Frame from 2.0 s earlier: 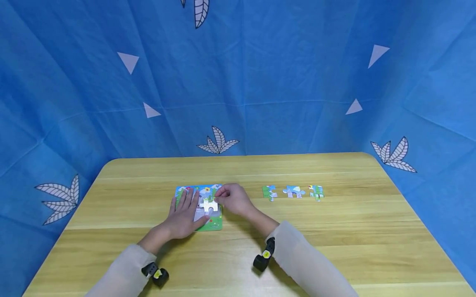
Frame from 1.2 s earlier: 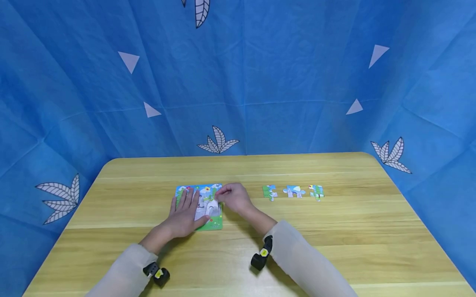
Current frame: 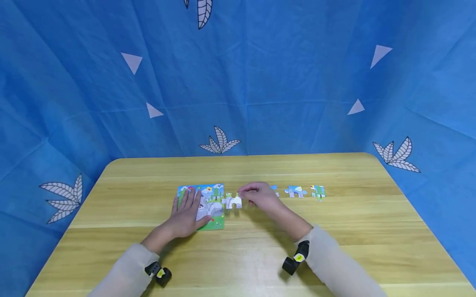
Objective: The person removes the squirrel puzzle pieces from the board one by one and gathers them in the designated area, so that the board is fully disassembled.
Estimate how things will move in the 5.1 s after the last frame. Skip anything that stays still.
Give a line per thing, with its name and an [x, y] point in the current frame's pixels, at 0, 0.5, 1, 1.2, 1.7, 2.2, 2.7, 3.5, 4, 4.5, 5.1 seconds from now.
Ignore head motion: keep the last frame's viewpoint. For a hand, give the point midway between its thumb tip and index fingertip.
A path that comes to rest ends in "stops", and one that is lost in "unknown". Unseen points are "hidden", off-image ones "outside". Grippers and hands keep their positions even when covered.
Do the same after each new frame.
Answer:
puzzle piece with white tail top and greenery: [233, 201] [276, 202] [313, 209] [321, 208] stops
right hand: [240, 193] [283, 194] [317, 201] [325, 201] [327, 202] [326, 201] [309, 193] [248, 187] [217, 196] [205, 201] [204, 203]

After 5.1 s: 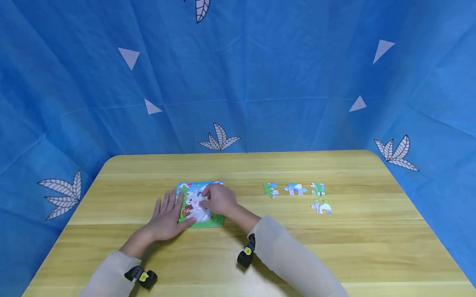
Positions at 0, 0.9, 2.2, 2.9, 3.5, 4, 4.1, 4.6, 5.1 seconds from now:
white puzzle piece with squirrel face and four tabs: [199, 202] [198, 202] [199, 203] [237, 209] [289, 210] [300, 210] stops
right hand: [204, 200] [204, 200] [205, 193] [243, 202] [293, 204] [304, 203] [303, 203] [303, 202] [292, 197]

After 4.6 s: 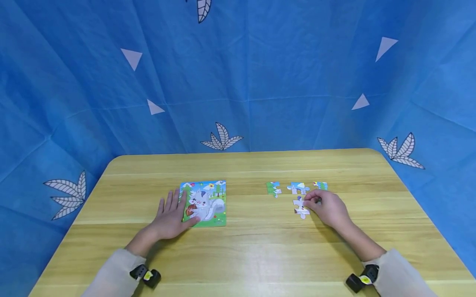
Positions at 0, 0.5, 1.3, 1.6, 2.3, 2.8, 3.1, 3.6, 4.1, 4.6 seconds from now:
right hand: [306, 201] [294, 195] [226, 203] [207, 203] [201, 200] [199, 202] stops

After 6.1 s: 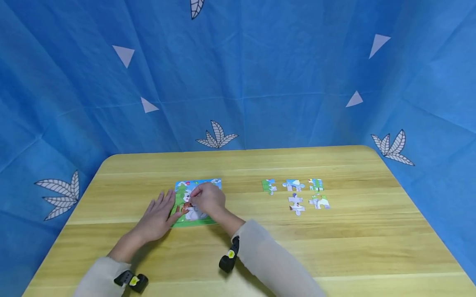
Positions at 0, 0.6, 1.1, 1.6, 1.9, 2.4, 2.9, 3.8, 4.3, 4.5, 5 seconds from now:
green puzzle piece with squirrel cheek and acorn: [184, 199] [183, 199] [190, 199] [233, 208] [253, 207] [272, 201] [274, 203] stops
right hand: [192, 199] [191, 196] [200, 192] [243, 205] [263, 205] [280, 200] [282, 202] [253, 198] [223, 201] [216, 204] [214, 207]

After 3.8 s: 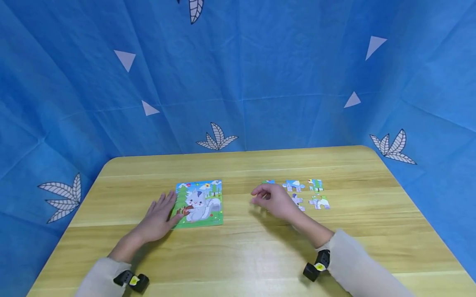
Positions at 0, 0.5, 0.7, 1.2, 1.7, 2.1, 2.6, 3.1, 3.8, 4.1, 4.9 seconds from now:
corner puzzle piece with tail base and grass: [212, 213] [212, 213] [212, 213] [212, 213] [212, 213] [212, 213] [211, 213] [211, 212] [211, 212] [216, 215] [273, 222]
left hand: [182, 202] [192, 195] [200, 197] [202, 200] unknown
right hand: [254, 198] [223, 202] [217, 205] [215, 209] [214, 208] [214, 209] [214, 208] [215, 204] [217, 205] [222, 208] [277, 214]

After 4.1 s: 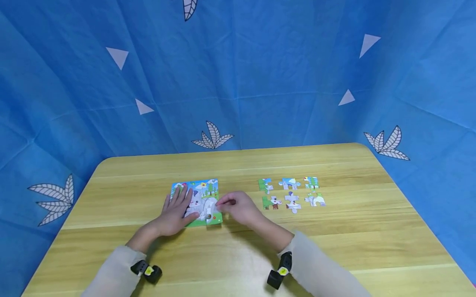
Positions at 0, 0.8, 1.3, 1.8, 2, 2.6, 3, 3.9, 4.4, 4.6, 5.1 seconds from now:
corner puzzle piece with tail base and grass: [213, 214] [269, 220] [306, 225] [324, 221] stops
right hand: [219, 207] [273, 212] [308, 217] [326, 213] [326, 211] [326, 211] [318, 207] [233, 209] [209, 208] [204, 207] [200, 210]

